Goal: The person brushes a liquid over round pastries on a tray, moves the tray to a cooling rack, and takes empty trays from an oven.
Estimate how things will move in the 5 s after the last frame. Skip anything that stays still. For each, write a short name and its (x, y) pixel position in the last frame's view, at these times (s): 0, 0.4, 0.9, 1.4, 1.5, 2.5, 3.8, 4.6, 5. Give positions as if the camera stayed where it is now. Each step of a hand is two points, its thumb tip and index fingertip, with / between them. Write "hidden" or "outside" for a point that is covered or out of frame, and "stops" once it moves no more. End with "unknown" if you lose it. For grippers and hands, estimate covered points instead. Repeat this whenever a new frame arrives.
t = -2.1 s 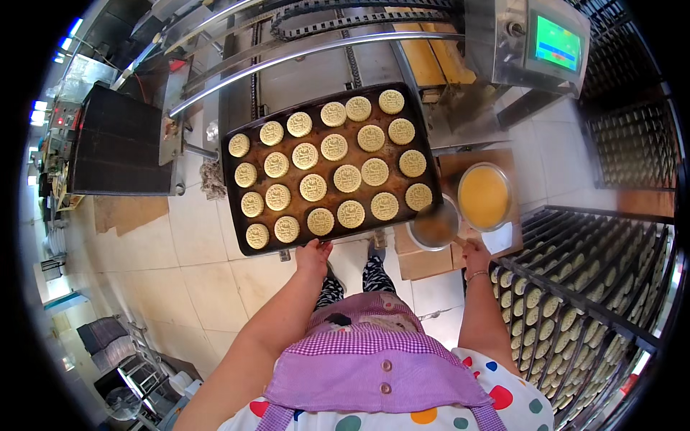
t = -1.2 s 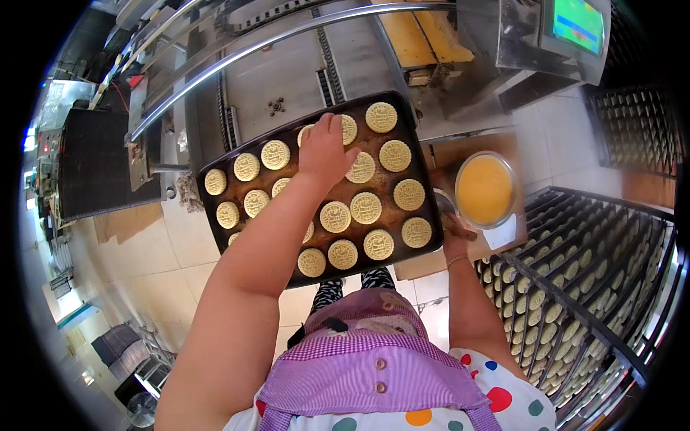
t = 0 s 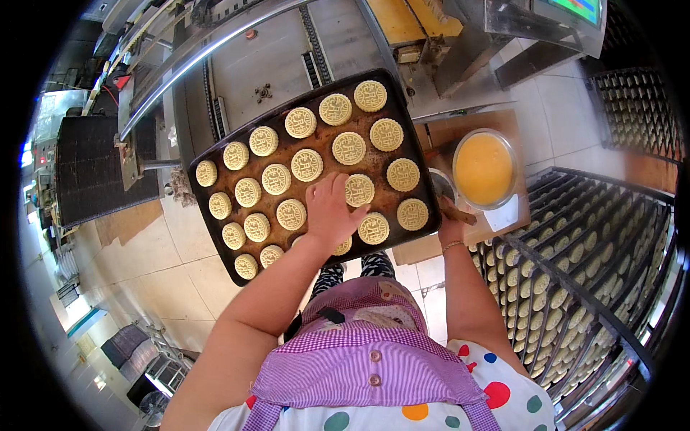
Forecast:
wooden pastry brush: (455, 212) (460, 220) (520, 195) (511, 193) (503, 194) (343, 110) (381, 144) (381, 136) (510, 175)
left hand: (363, 207)/(347, 177) (373, 199)/(358, 167) (363, 242)/(360, 213) (304, 281)/(300, 276) (298, 274)/(297, 271) (273, 303)/(273, 299) (275, 310)/(274, 305) (296, 307)/(293, 301) (315, 309)/(311, 301)
right hand: (438, 210)/(441, 196) (444, 216)/(448, 201) (508, 188)/(508, 199) (500, 188)/(504, 184) (491, 196)/(503, 186) (326, 116)/(335, 99) (364, 154)/(374, 146) (366, 147)/(372, 119) (496, 175)/(504, 172)

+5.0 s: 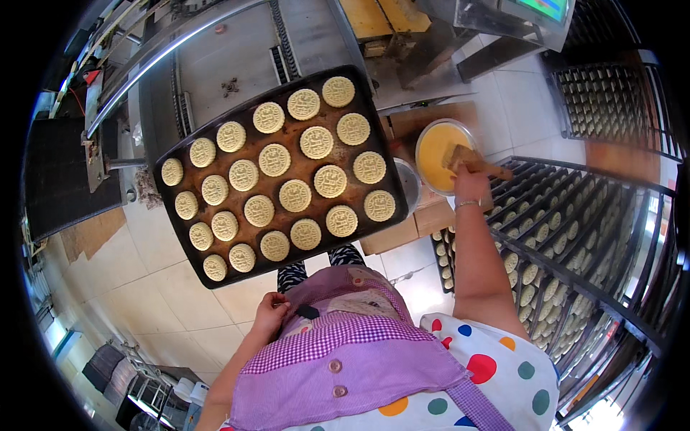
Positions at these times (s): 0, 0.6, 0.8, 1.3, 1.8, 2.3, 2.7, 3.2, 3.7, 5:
wooden pastry brush: (474, 164) (469, 180) (454, 184) (335, 207) (351, 176) (347, 175) (243, 262) (336, 231) (420, 198) (216, 222)
left hand: (288, 305)/(284, 298) (293, 312)/(286, 300) (288, 314)/(281, 302) (269, 319)/(262, 308) (251, 330)/(245, 321) (248, 328)/(242, 319) (245, 324)/(239, 313) (248, 323)/(243, 313) (247, 325)/(241, 316) (251, 324)/(246, 318)
right hand: (461, 163)/(468, 161) (458, 176)/(464, 172) (444, 190)/(455, 173) (317, 216)/(332, 186) (333, 183)/(344, 167) (330, 178)/(345, 177) (238, 266)/(241, 250) (323, 238)/(328, 225) (401, 206)/(411, 200) (213, 234)/(215, 224)

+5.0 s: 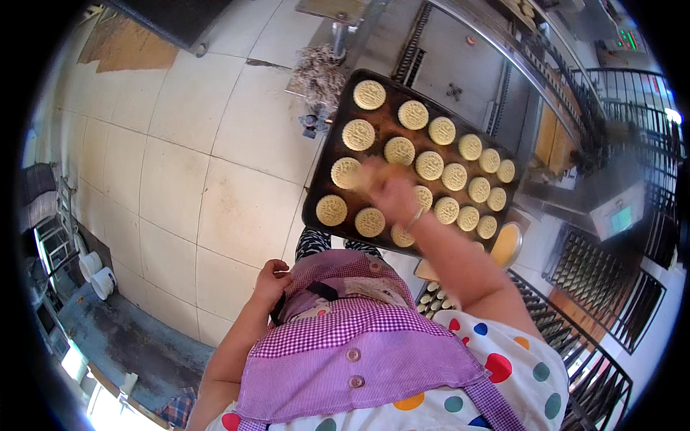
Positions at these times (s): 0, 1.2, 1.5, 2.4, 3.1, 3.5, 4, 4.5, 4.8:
baking tray of round pastries: (423, 172) (423, 172) (423, 172) (423, 172) (415, 175) (416, 177) (409, 193) (470, 315) outside
wooden pastry brush: (383, 178) (521, 180) (508, 203) (483, 265) (486, 273) hidden hidden hidden hidden
left hand: (292, 277)/(285, 267) (350, 276)/(345, 262) (343, 277)/(338, 261) (291, 261)/(289, 246) (268, 169)/(274, 175) (276, 160)/(287, 170) (281, 166)/(291, 170) (413, 233)/(428, 227) outside/(543, 420)
right hand: (372, 184)/(373, 176) (512, 190)/(511, 188) (509, 208)/(509, 202) (472, 255)/(471, 254) (489, 273)/(484, 270) (477, 265)/(463, 261) (487, 264)/(478, 257) (442, 419)/(445, 401) outside

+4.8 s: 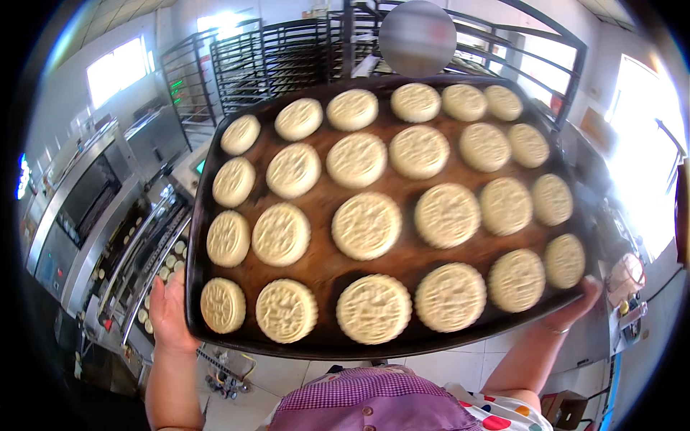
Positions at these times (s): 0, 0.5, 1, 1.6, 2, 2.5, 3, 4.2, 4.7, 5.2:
baking tray of round pastries: (383, 199) (464, 108) (451, 79) (421, 74) hidden hidden hidden hidden hidden hidden
left hand: (154, 280)/(201, 256) (303, 89)/(327, 86) (350, 57)/(340, 62) (304, 343)/(292, 329) outside outside outside unknown
right hand: (584, 278)/(575, 247) (611, 180)/(600, 172) (553, 113)/(548, 116) (446, 196)/(446, 191) (267, 395)/(253, 386) (213, 413)/(209, 408) (151, 397)/(152, 394) unknown

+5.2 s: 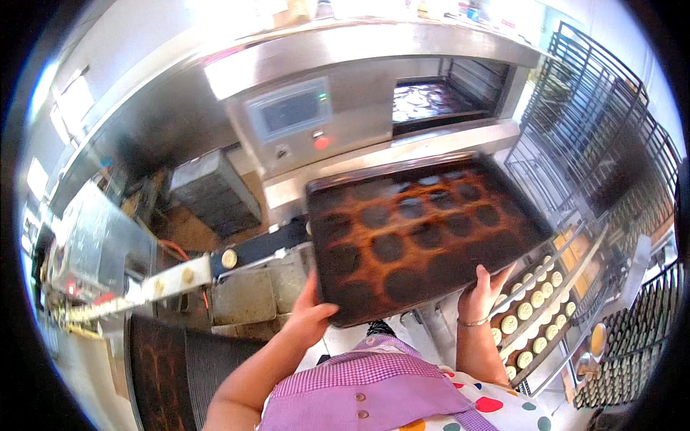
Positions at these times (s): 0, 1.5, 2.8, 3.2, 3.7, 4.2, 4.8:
empty dark baking tray: (423, 232) (433, 85) (433, 85) (433, 85) (433, 85) hidden hidden
empty dark baking tray: (160, 372) (160, 372) (245, 368) (455, 192) (466, 98) (431, 78) (437, 77)
left hand: (338, 314)/(332, 266) (231, 339)/(218, 327) outside (377, 257)/(368, 215) (426, 135)/(416, 119) (347, 198)/(342, 183) (192, 394)/(186, 388)
right hand: (483, 268)/(511, 249) (381, 200)/(380, 195) (348, 328)/(339, 314) (498, 244)/(527, 228) (504, 138)/(522, 137) (422, 88)/(443, 93) (333, 248)/(330, 248)

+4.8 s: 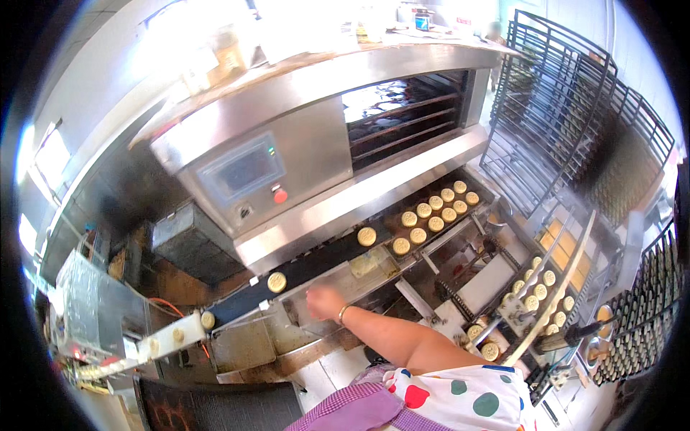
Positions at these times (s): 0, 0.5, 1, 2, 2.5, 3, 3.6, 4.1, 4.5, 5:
empty dark baking tray: (172, 409) outside outside (430, 114) (381, 97) (378, 96) (378, 96) (378, 96) (378, 96) hidden
right hand: (306, 296)/(304, 295) (243, 426)/(241, 420) outside/(273, 420) (489, 154)/(510, 144) (381, 94)/(403, 94) (351, 242)/(352, 236) (417, 337)/(410, 324) (422, 328)/(413, 322) (426, 326)/(415, 320) (417, 334)/(409, 328)

